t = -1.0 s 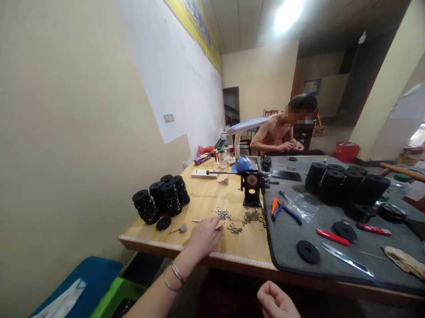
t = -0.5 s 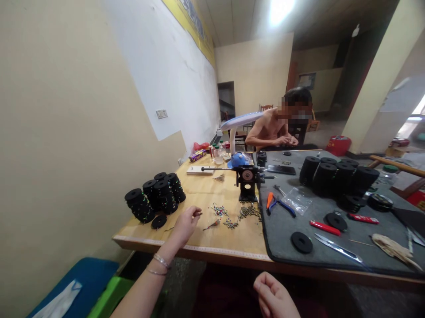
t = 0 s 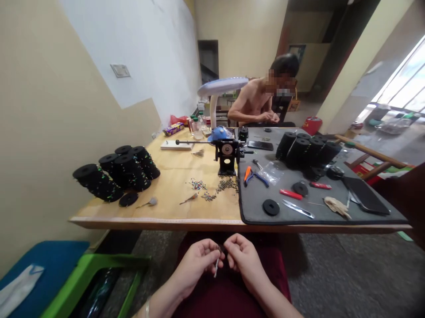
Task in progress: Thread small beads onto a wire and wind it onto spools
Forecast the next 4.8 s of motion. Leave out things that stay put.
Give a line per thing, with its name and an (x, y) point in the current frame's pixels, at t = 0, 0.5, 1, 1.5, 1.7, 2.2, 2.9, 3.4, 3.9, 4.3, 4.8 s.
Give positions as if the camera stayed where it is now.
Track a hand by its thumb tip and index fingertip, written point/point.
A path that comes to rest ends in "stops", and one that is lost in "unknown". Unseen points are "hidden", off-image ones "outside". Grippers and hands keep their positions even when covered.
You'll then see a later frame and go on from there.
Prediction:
thin white-tipped bead threading wire: (217, 264) (219, 264) (222, 263) (222, 262) (220, 263) (217, 263) (216, 262) (216, 263) (215, 263) (219, 259) (224, 255)
right hand: (225, 239)/(227, 248) (224, 242)/(228, 252) (225, 243)/(228, 252) (223, 244)/(228, 253) (224, 244)/(228, 253) (222, 247)/(227, 258) (221, 246)/(226, 257) (222, 247)/(227, 257) (222, 246)/(226, 256) (224, 245)/(226, 250) (229, 240)/(232, 247)

